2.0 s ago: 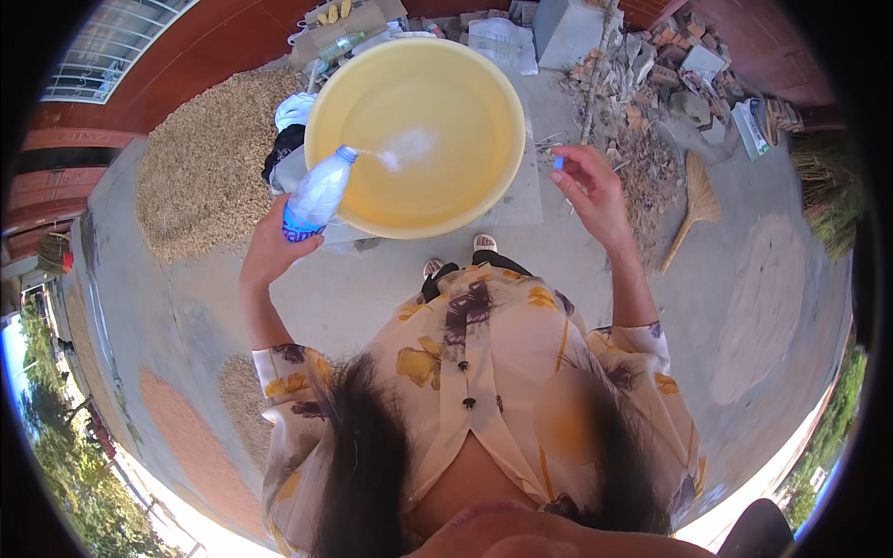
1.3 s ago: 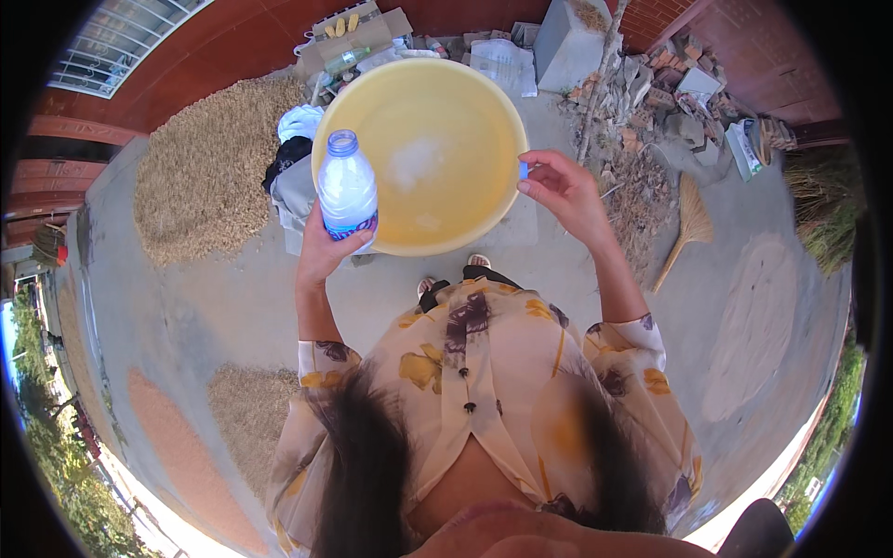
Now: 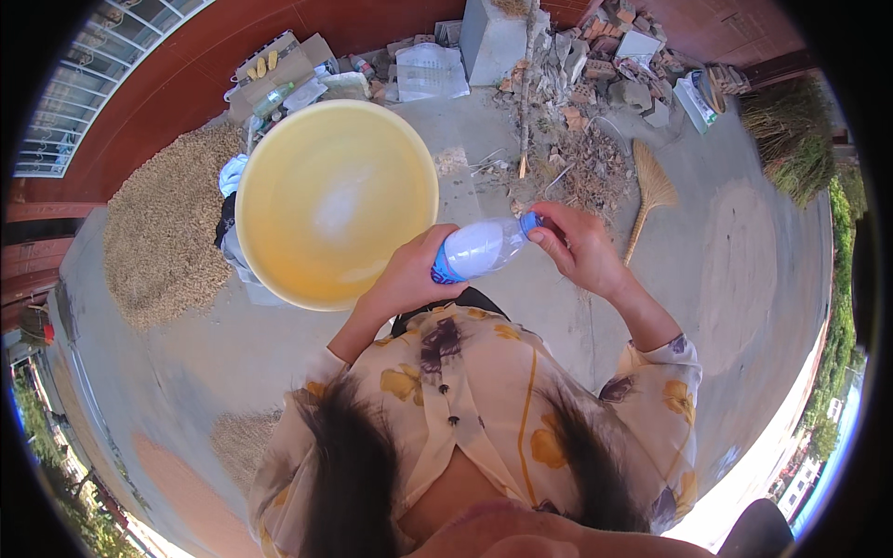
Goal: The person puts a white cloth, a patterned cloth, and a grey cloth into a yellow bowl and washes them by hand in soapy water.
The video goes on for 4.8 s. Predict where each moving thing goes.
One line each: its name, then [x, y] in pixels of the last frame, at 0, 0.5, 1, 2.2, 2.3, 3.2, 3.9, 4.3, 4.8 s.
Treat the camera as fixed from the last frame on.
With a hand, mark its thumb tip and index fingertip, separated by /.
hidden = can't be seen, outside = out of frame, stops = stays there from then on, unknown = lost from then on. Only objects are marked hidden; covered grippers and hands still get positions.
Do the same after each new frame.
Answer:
clear plastic bottle with blue label: [479, 250] [519, 252] [511, 243] [440, 135] [432, 137] hidden hidden hidden hidden
small blue bottle cap: [530, 223] [563, 225] [544, 215] [446, 129] [438, 130] hidden hidden hidden hidden
large yellow bowl: [336, 204] [336, 204] [336, 204] [336, 204] [336, 204] [343, 204] [313, 215] [279, 227] [291, 230]
left hand: [463, 282]/[458, 234] [509, 286]/[511, 240] [511, 268]/[496, 224] [389, 329]/[384, 321] [367, 322]/[362, 313] [320, 233]/[334, 223] [294, 236]/[303, 232] [272, 244]/[281, 239] [238, 224]/[242, 224]
right hand: [532, 234]/[533, 213] [572, 229]/[566, 205] [546, 217]/[545, 203] [436, 130]/[444, 115] [431, 137]/[435, 135] [456, 141]/[454, 148] [443, 151]/[446, 163] [407, 167]/[422, 178] [398, 184]/[409, 193]

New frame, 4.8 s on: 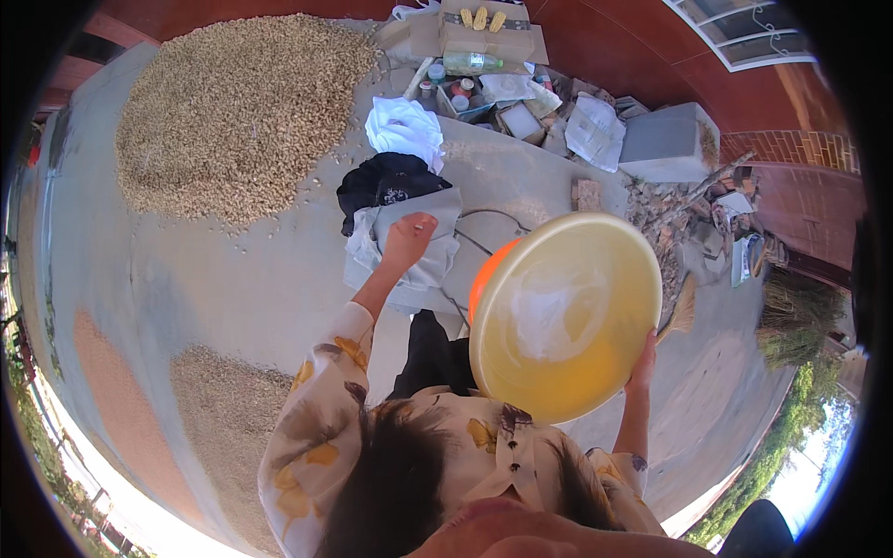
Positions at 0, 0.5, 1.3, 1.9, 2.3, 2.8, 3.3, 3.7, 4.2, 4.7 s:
white cloth: [405, 131] [407, 133] [411, 141] [350, 159] [272, 480] [383, 463] [358, 485] [354, 395] [353, 429] [341, 463]
left hand: [435, 223]/[432, 222] [399, 148]/[381, 150] [424, 138]/[431, 141] [194, 44]/[211, 27] unknown
right hand: [657, 330]/[638, 321] [660, 349]/[644, 343] [654, 333]/[634, 334] [671, 310]/[679, 299] [416, 416]/[398, 357] [406, 472]/[386, 462] [374, 520]/[355, 500] [393, 536]/[391, 520] [411, 451]/[417, 431] [409, 472]/[411, 458]

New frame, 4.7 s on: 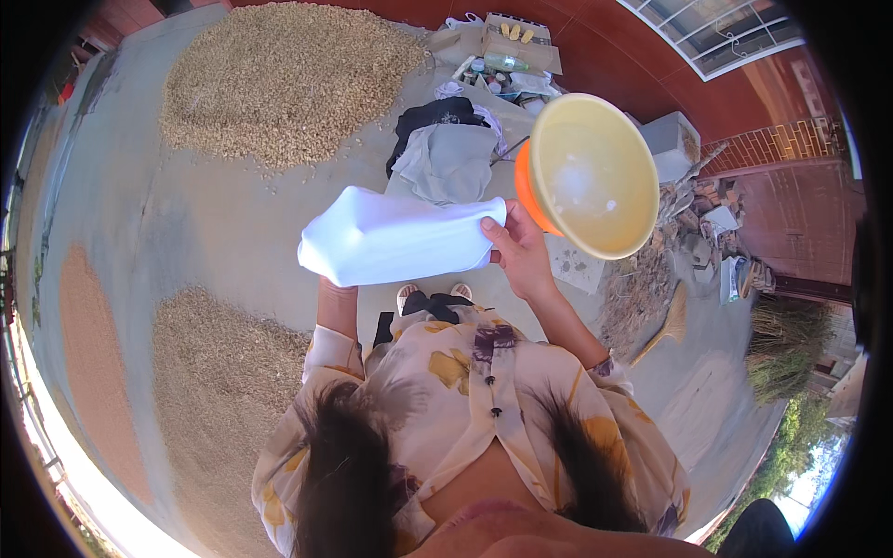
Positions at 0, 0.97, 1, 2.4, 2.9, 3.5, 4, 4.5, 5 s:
white cloth: [398, 237] [409, 238] [404, 237] [391, 200] [367, 273] [377, 222] [436, 165] [505, 194] [438, 255]
left hand: [332, 228]/[363, 204] [433, 215]/[438, 204] [424, 214]/[429, 202] [271, 217]/[287, 236] [322, 185]/[343, 204] [295, 196]/[307, 200] [437, 229]/[441, 219] [391, 252]/[388, 257] [358, 216]/[358, 217]
right hand: [482, 221]/[482, 215] [468, 265]/[472, 239] [457, 273]/[460, 247] [457, 135]/[446, 117] [384, 264]/[370, 254] [373, 187]/[357, 192] [457, 167]/[391, 137] [618, 146]/[592, 125] [509, 227]/[509, 206]

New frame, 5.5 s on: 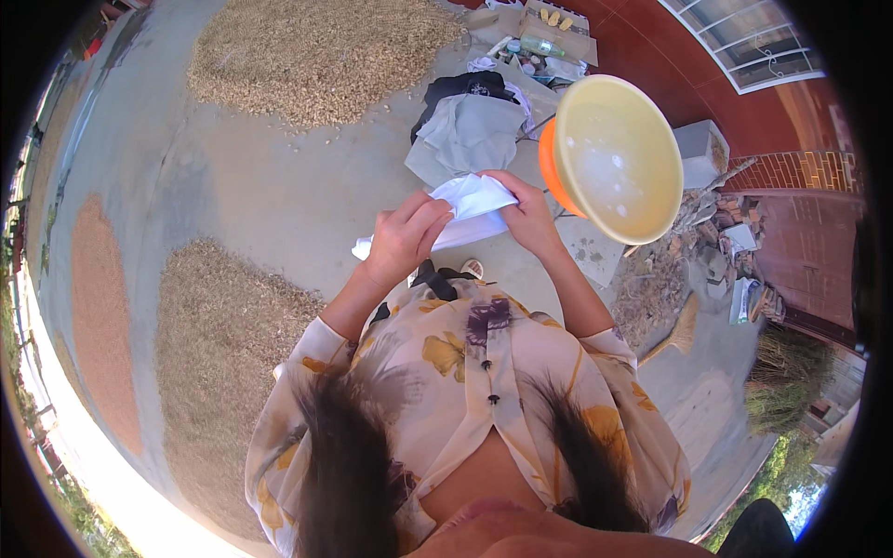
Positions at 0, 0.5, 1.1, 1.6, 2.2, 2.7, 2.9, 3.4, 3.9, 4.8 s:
white cloth: [460, 209] [494, 236] [487, 238] [418, 211] [431, 217] [421, 216] [491, 172] [764, 143] [602, 153] [602, 153]
left hand: [449, 220]/[447, 212] [487, 261]/[493, 255] [494, 241]/[501, 237] [327, 170]/[359, 164] [404, 190]/[415, 175] [376, 151]/[378, 151] [379, 61]/[387, 42] unknown
right hand: [493, 208]/[474, 184] [543, 226]/[503, 184] [535, 223]/[520, 190] [498, 220]/[490, 201] [457, 212]/[458, 161] [483, 257]/[486, 249] [582, 187]/[569, 195] unknown

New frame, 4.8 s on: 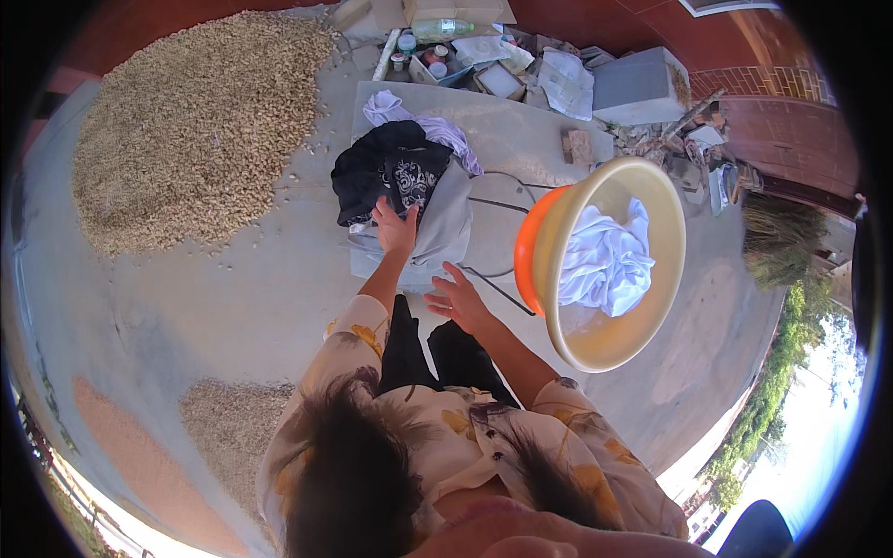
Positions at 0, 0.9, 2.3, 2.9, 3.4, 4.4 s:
black and white patterned cloth: [407, 183] [448, 243] [390, 151] [810, 376] [786, 363] [598, 311]
white lace bra: hidden [374, 229] [243, 288] [375, 171] [411, 278] [598, 242]
left hand: [411, 205]/[389, 197] [458, 253]/[457, 243] [206, 296]/[200, 281] [169, 285]/[194, 190] [258, 271]/[361, 160] [570, 300]/[598, 284]
right hand: [435, 280]/[445, 267] [452, 249]/[455, 236] [556, 8]/outside unknown

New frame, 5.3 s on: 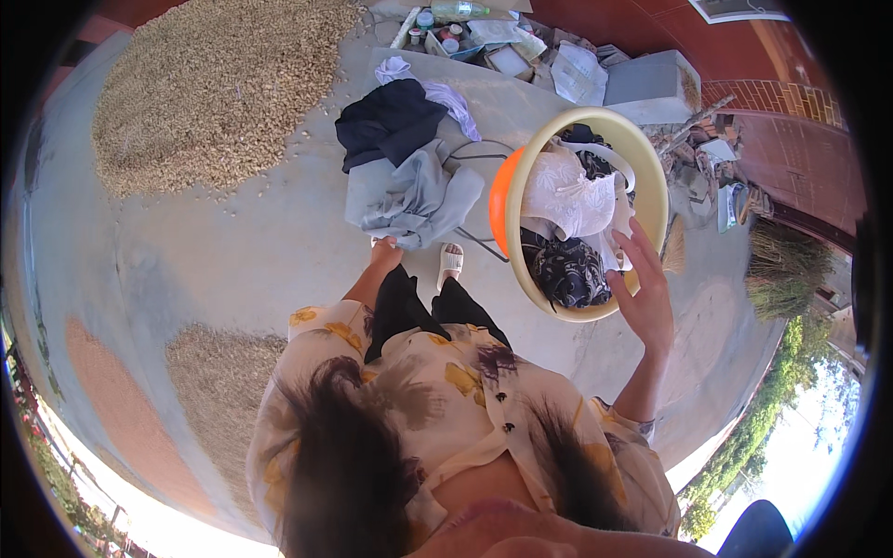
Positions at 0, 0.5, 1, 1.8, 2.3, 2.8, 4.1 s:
grey cloth: [414, 198] [414, 198] [414, 198] [419, 194] [401, 223] [389, 247] [319, 286]
left hand: [399, 247]/[394, 240] [390, 245]/[392, 240] [388, 303]/[388, 299] [346, 315]/[349, 310] [370, 254]/[375, 244] [356, 258]/[360, 252] [275, 267]/[279, 236]
right hand: [612, 268]/[614, 231] [591, 225]/[603, 191] [482, 304]/[470, 283] [417, 224]/[421, 218] [442, 211]/[428, 204] [452, 276]/[457, 263] [357, 261]/[344, 257]

